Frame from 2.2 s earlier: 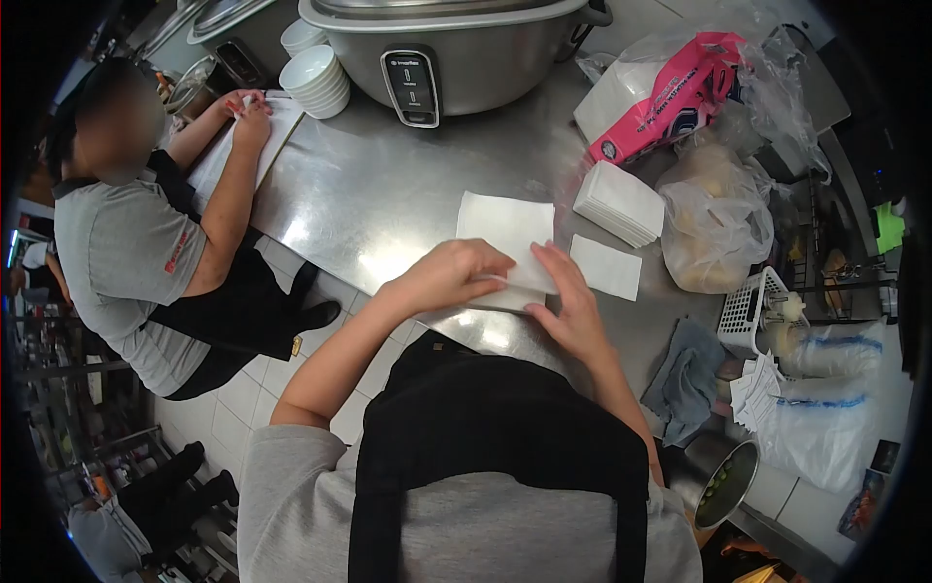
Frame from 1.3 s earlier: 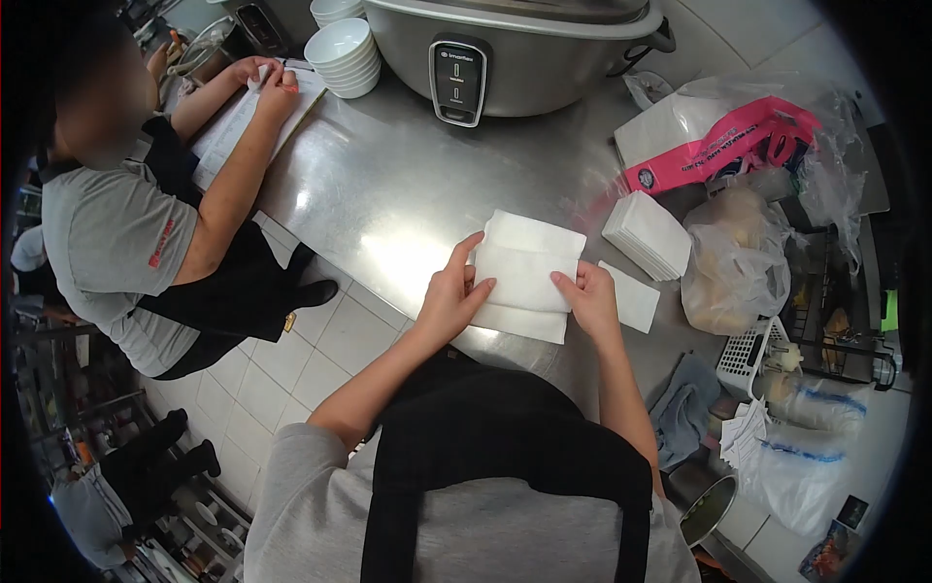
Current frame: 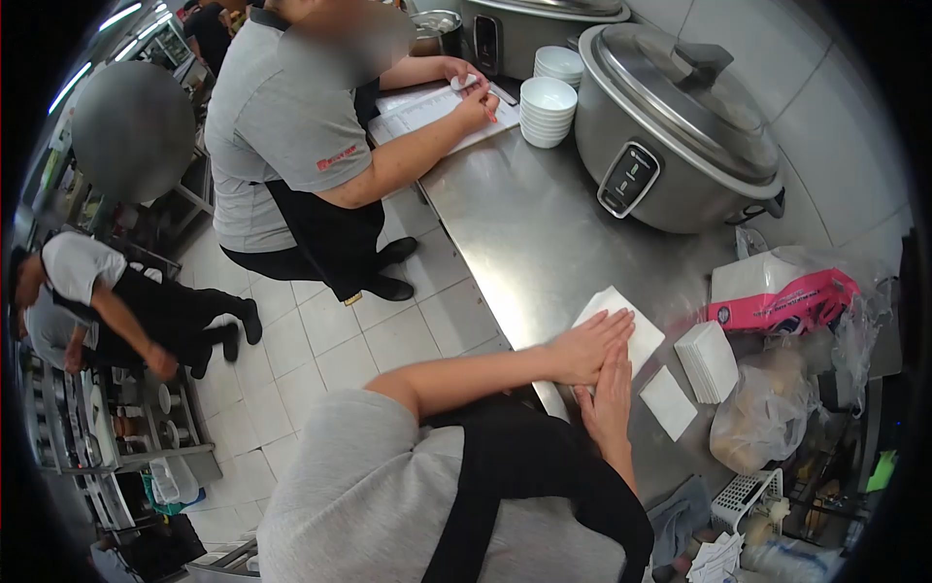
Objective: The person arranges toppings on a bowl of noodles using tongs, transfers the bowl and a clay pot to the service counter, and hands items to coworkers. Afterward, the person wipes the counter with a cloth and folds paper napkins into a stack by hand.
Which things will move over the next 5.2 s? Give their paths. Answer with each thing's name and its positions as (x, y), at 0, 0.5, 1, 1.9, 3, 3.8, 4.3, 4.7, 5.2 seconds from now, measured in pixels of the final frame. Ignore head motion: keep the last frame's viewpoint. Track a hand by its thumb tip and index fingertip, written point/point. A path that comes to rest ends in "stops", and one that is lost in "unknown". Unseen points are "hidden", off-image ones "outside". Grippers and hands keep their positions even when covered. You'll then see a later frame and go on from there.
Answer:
white paper napkin: (620, 332) (616, 337) (647, 371) (676, 406) stops
white paper napkin: hidden hidden (662, 346) (662, 346) (620, 349) (615, 340) (619, 330) stops
left hand: (612, 366)/(631, 320) (555, 343)/(568, 315) (637, 373)/(647, 359) (668, 390)/(685, 370) (570, 377)/(587, 363) (580, 359)/(592, 346) (586, 331)/(589, 317) (585, 326)/(590, 289) (617, 353)/(636, 322)
right hand: (577, 377)/(616, 338) (605, 369)/(617, 340) (677, 405)/(689, 385) (680, 415)/(697, 410) (604, 390)/(609, 386) (626, 371)/(628, 364) (625, 349)/(627, 344) (630, 339)/(633, 350) (635, 343)/(635, 350)

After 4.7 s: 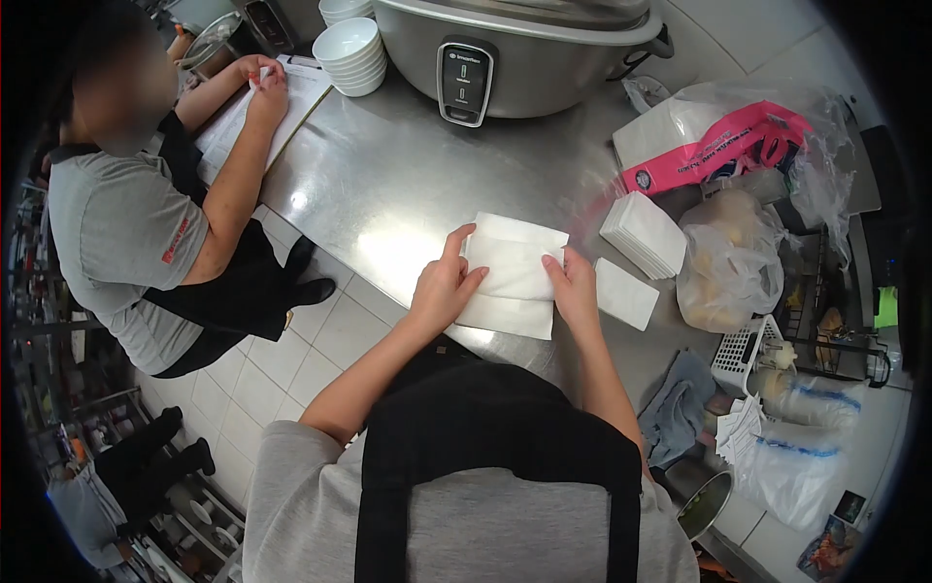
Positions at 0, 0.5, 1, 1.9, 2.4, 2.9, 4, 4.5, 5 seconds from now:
white paper napkin: (515, 261) (524, 260) (517, 259) (640, 298) (627, 297) stops
left hand: (483, 268)/(470, 225) (533, 279)/(540, 237) (520, 292)/(529, 234) (622, 283)/(630, 231) (604, 279)/(611, 251) (525, 288)/(530, 277) (483, 296)/(491, 283) (475, 308)/(479, 299) (480, 297)/(490, 270)
right hand: (544, 253)/(553, 262) (551, 255)/(555, 260) (514, 299)/(543, 252) (655, 305)/(670, 286) (643, 306)/(664, 294) (538, 333)/(542, 323) (546, 302)/(540, 289) (555, 326)/(545, 306) (541, 289)/(538, 276)

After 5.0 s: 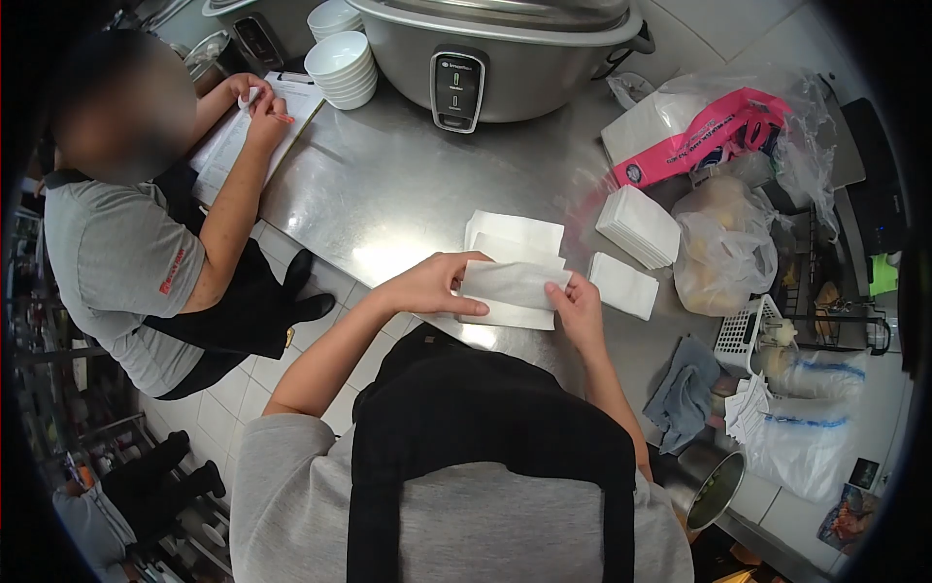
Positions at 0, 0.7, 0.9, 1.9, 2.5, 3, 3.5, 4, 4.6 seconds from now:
white paper napkin: (514, 270) (516, 262) (518, 262) (510, 263) (629, 283) stops
left hand: (486, 296)/(494, 271) (482, 259)/(477, 223) (506, 263)/(515, 229) (461, 274)/(455, 250) (609, 274)/(617, 231) (593, 282)/(606, 257) (518, 302)/(515, 294) (523, 288)/(522, 283) (476, 259)/(468, 241)
right hand: (544, 285)/(540, 273) (548, 263)/(548, 270) (548, 263)/(549, 270) (559, 290)/(552, 271) (657, 293)/(673, 274) (652, 295)/(668, 279) (583, 290)/(581, 275) (552, 294)/(545, 274) (545, 252)/(546, 252)

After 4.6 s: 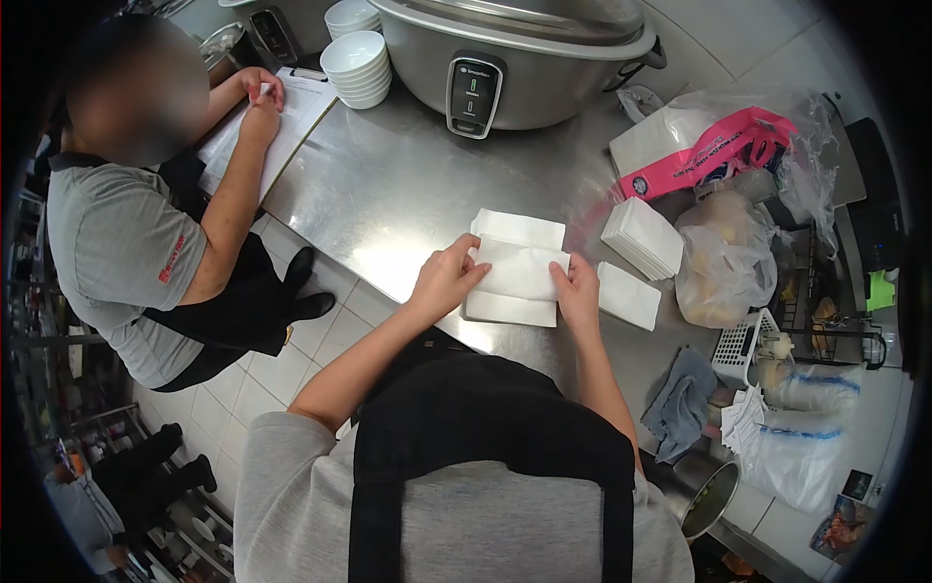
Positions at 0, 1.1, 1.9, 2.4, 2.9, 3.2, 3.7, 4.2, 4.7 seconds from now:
white paper napkin: (517, 262) (522, 258) (535, 269) (643, 295) (632, 297) stops
white paper napkin: hidden hidden (548, 257) (548, 257) (548, 257) (548, 257) (525, 268) (517, 271) (517, 256)
left hand: (485, 264)/(477, 246) (539, 283)/(538, 229) (513, 266)/(504, 229) (615, 283)/(623, 244) (606, 284)/(615, 252) (529, 295)/(539, 282) (507, 294)/(504, 289) (493, 309)/(501, 274) (483, 256)/(474, 231)
right hand: (552, 259)/(553, 260) (561, 270)/(565, 257) (574, 295)/(566, 273) (660, 301)/(672, 290) (653, 303)/(669, 293) (635, 296)/(643, 283) (580, 297)/(580, 277) (543, 285)/(536, 277) (545, 257)/(548, 260)

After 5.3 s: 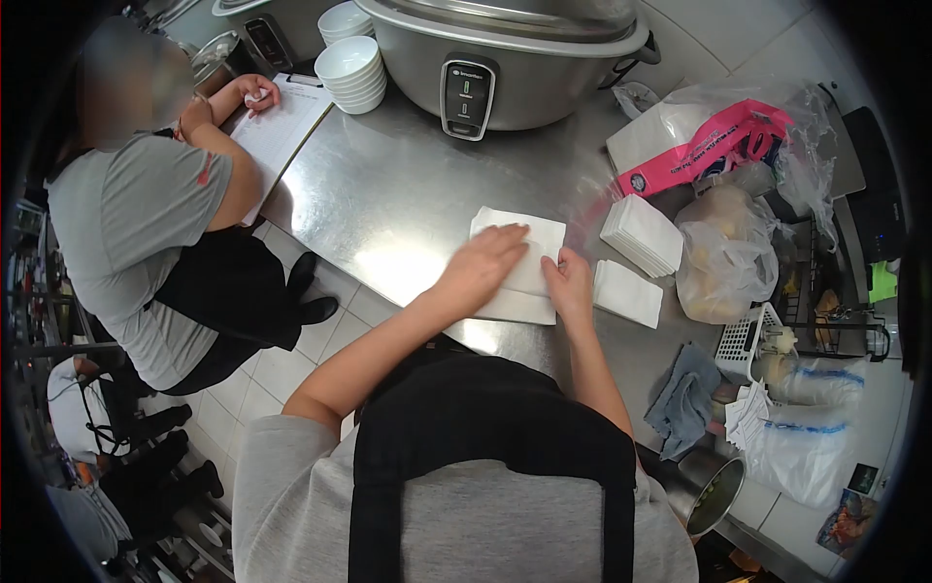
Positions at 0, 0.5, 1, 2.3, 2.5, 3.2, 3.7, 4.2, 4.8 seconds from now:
white paper napkin: (520, 255) (517, 254) (507, 272) (631, 294) stops
white paper napkin: hidden hidden (533, 252) (533, 252) (529, 270) (516, 273) (518, 256) stops
left hand: (508, 262)/(520, 229) (518, 305)/(531, 252) (459, 257)/(465, 248) (520, 311)/(532, 289) (513, 310)/(515, 296) (484, 304)/(492, 279) (485, 259)/(474, 219) (484, 252)/(475, 217) (531, 271)/(533, 225)
right hand: (544, 255)/(553, 267) (521, 312)/(533, 272) (553, 293)/(547, 272) (625, 300)/(633, 285) (588, 292)/(590, 276) (545, 291)/(541, 287) (551, 248)/(551, 254) (551, 244)/(557, 252) (541, 276)/(546, 257)

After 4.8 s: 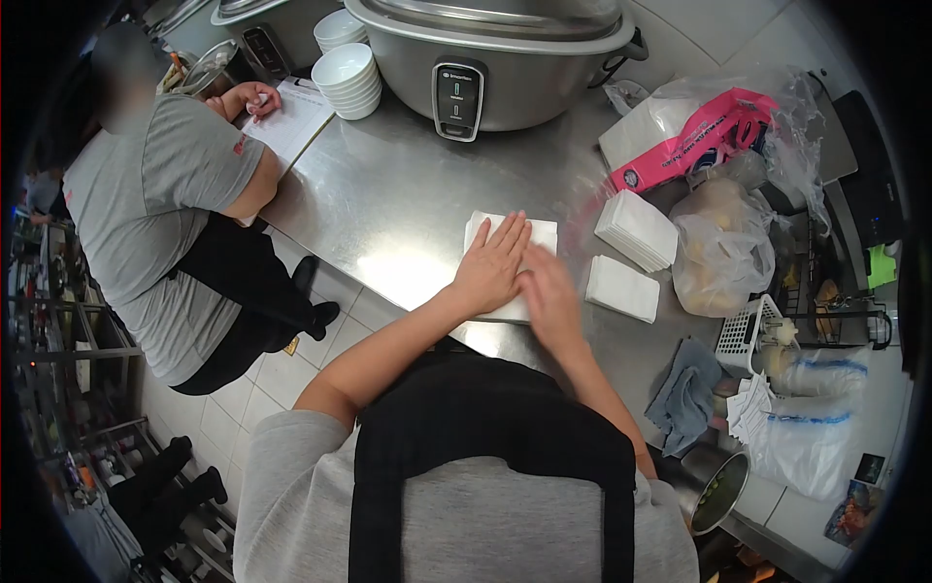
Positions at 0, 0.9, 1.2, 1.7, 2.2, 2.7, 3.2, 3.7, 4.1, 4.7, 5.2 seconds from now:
white paper napkin: (513, 251) (556, 263) (639, 282) (629, 288) stops
white paper napkin: hidden (516, 255) (516, 255) (516, 255) (519, 265) (509, 265) (508, 255) (508, 252) (509, 253) (504, 253) (573, 262)
left hand: (526, 267)/(526, 221) (543, 264)/(549, 249) (610, 274)/(611, 260) (600, 272)/(605, 252) (513, 297)/(519, 292) (499, 285)/(502, 276) (476, 252)/(469, 232) (476, 245)/(469, 216) (523, 263)/(522, 224) (462, 295)/(478, 257) (558, 264)/(558, 237)
right hand: (535, 271)/(539, 252) (604, 294)/(606, 274) (655, 293)/(669, 279) (653, 298)/(671, 287) (580, 282)/(581, 265) (543, 295)/(534, 281) (540, 250)/(538, 249) (539, 243)/(545, 249) (541, 243)/(547, 245) (533, 280)/(521, 255) (613, 286)/(615, 268)

